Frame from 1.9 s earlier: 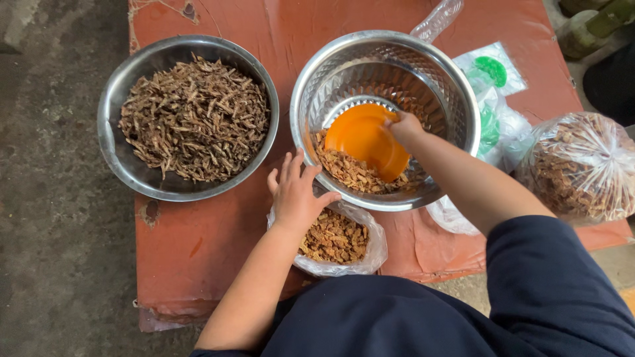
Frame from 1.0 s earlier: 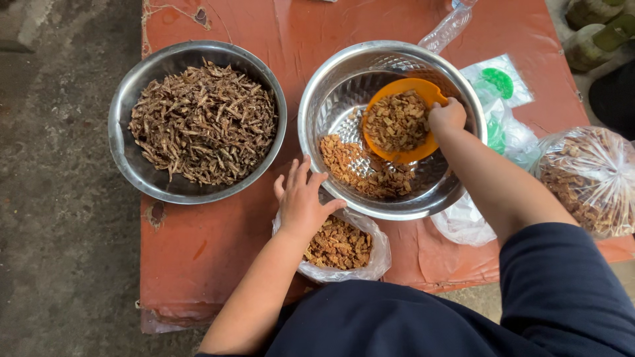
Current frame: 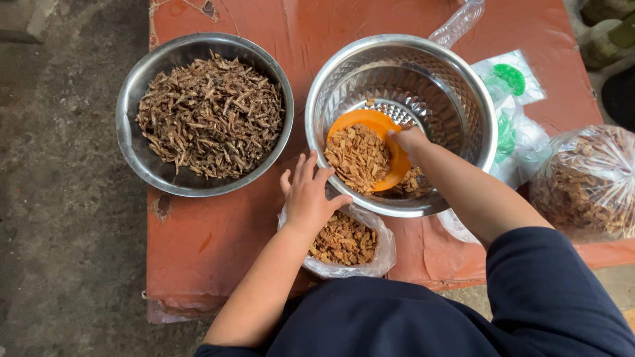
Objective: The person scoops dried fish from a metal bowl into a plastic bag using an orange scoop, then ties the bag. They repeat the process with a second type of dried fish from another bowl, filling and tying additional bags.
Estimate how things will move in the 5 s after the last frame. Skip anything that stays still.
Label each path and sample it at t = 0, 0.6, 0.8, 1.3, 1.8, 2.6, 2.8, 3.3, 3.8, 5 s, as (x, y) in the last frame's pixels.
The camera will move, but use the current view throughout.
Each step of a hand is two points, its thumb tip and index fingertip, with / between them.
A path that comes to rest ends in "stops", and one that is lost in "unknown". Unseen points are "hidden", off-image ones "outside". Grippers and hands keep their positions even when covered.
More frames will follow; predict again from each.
orange plastic scoop dish: (368, 150) (390, 155) (405, 168) (401, 255) outside outside (459, 334) (563, 276) (492, 275) (511, 341)
patterned steel basin: (401, 125) (402, 131) (410, 142) (410, 142) (410, 142) (410, 142) (410, 142) (410, 142) (410, 142) (446, 107)
small clear plastic bag of golden dried fish: (342, 241) (342, 241) (344, 248) (350, 251) (345, 259) (338, 257) (338, 260) (344, 266) stops
left hand: (349, 202)/(331, 174) (350, 204)/(331, 174) (331, 204)/(318, 191) (312, 229)/(322, 199) (314, 227)/(314, 187) (299, 221)/(297, 191) (300, 218)/(295, 191) (297, 204)/(292, 181) (319, 159)/(301, 137) (290, 85)/(323, 90)
right hand: (389, 131)/(394, 133) (415, 126)/(416, 126) (430, 128)/(429, 125) (428, 162)/(426, 159) (389, 238)/(385, 214) (447, 217)/(446, 198) (458, 211)/(456, 195) (544, 248)/(548, 237) (496, 256)/(516, 257) (478, 211)/(485, 194)

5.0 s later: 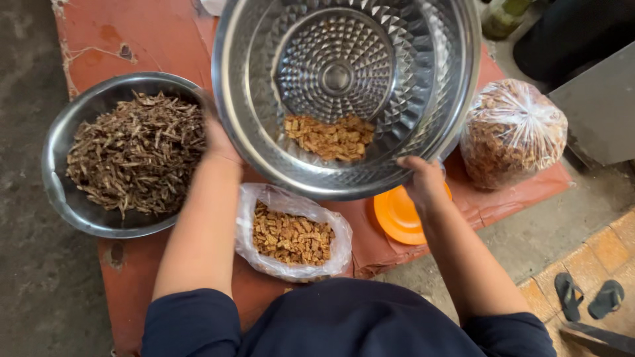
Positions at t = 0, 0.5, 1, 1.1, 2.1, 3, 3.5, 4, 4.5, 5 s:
patterned steel basin: (343, 75) (364, 69) (347, 98) (342, 101) (315, 119) (326, 144) (333, 100) (348, 88) (351, 110) (349, 106)
small clear plastic bag of golden dried fish: (293, 236) (293, 236) (293, 236) (293, 236) (310, 253) (318, 262) (317, 247) (329, 227) (326, 217) (323, 213)
left hand: (192, 91)/(235, 92) (220, 91)/(259, 76) (261, 180)/(260, 172) (257, 188)/(255, 182) (253, 199)/(245, 187) (253, 209)/(243, 198) (254, 194)/(243, 181) (264, 180)/(259, 166) (265, 189)/(260, 191) (255, 160)/(255, 159)
right hand: (408, 161)/(410, 144) (411, 164)/(415, 147) (413, 194)/(416, 179) (412, 196)/(414, 183) (396, 221)/(395, 196) (395, 242)/(390, 220) (402, 202)/(403, 190) (403, 183)/(404, 176) (406, 175)/(410, 158) (412, 155)/(413, 140)

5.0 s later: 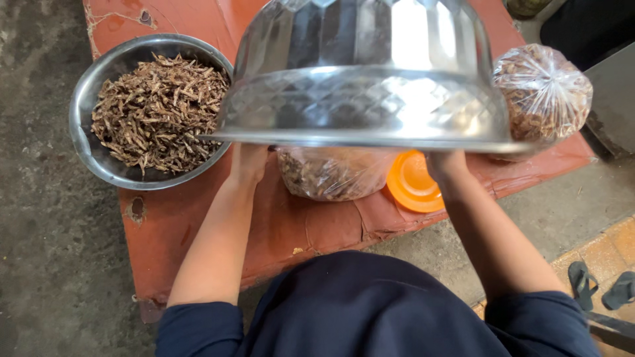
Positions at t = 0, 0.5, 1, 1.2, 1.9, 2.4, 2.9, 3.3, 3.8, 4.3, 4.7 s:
orange plastic scoop dish: (418, 178) (418, 178) (418, 178) (418, 178) (418, 178) (421, 176) (452, 131) (253, 23) (251, 62) (297, 86) (308, 70)
patterned steel basin: (365, 71) (355, 145) (365, 136) (383, 67) (367, 53) (320, 37) (334, 42) (352, 39) (344, 39) (349, 44) (363, 52)
small clear plastic bag of golden dried fish: (333, 174) (335, 173) (336, 173) (336, 173) (336, 182) (331, 177) (328, 181) (320, 184) (319, 185) (319, 176) (318, 179)
left hand: (272, 124)/(271, 124) (280, 118)/(282, 114) (283, 126)/(282, 120) (283, 130)/(276, 120) (286, 137)/(284, 126) (271, 137)/(266, 125) (273, 136)/(269, 123) (281, 136)/(281, 129) (278, 134)/(278, 128) (271, 133)/(263, 121) (273, 132)/(269, 121)
right hand: (425, 126)/(427, 111) (433, 139)/(438, 124) (423, 128)/(429, 113) (423, 126)/(430, 112) (424, 124)/(425, 116) (440, 183)/(465, 169) (505, 146)/(494, 134) (333, 58)/(330, 29) (328, 71)/(306, 48) (355, 71)/(338, 61) (359, 69)/(355, 56)

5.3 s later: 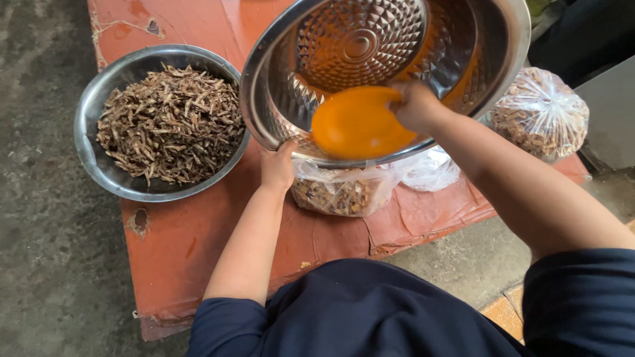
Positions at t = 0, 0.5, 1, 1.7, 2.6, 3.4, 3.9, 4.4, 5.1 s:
orange plastic scoop dish: (364, 122) (364, 124) (396, 62) (366, 98) (348, 91) stops
patterned steel basin: (379, 58) (373, 54) (350, 71) stops
small clear plastic bag of golden dried fish: (341, 190) (342, 193) (342, 188) (344, 184) (346, 188) (354, 207) (354, 206) (351, 206) (356, 225)
left hand: (294, 142)/(283, 127) (295, 139)/(289, 125) (302, 128)/(305, 134) (307, 121)/(304, 127) (297, 181)/(295, 183) (267, 173)/(267, 186) (322, 249)/(266, 181) (337, 194)/(333, 180) (342, 198)/(340, 184)
right hand: (390, 106)/(384, 90) (391, 104)/(381, 90) (419, 70)/(429, 46) (387, 96)/(392, 91) (405, 185)/(407, 169) (446, 180)/(460, 167) (437, 230)/(446, 154) (395, 194)/(398, 178) (388, 198)/(387, 179)

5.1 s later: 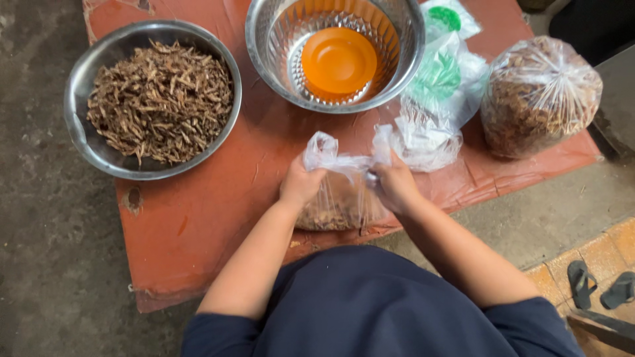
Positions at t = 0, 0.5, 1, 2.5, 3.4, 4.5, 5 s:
left hand: (327, 165)/(325, 151) (323, 172)/(332, 155) (334, 167)/(337, 157) (332, 166)/(326, 162) (328, 167)/(325, 156) (334, 183)/(325, 160) (328, 178)/(325, 159)
right hand: (372, 165)/(372, 147) (346, 174)/(342, 167) (351, 181)/(349, 162) (380, 184)/(364, 152) (348, 174)/(351, 168) (346, 175)/(344, 171) (337, 187)/(335, 177)

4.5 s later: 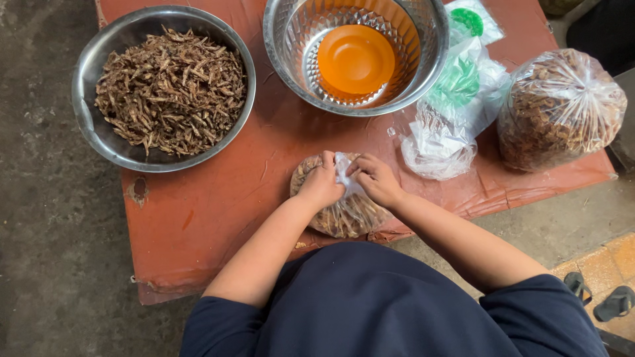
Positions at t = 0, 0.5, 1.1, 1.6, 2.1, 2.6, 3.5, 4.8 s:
small clear plastic bag of golden dried fish: (340, 196) (336, 193) (348, 187) (345, 187) (342, 185) (344, 182) (352, 180) (351, 187)
left hand: (340, 183)/(331, 160) (334, 179)/(332, 159) (347, 167)/(350, 149) (360, 191)/(351, 169) (342, 177)/(331, 176) (309, 173)/(305, 174) (339, 167)/(342, 174) (363, 161)/(363, 170)
right hand: (353, 176)/(351, 173) (343, 189)/(341, 177) (363, 189)/(355, 184) (354, 195)/(346, 184) (358, 199)/(358, 181) (396, 173)/(405, 170) (382, 170)/(377, 181) (358, 180)/(368, 171)

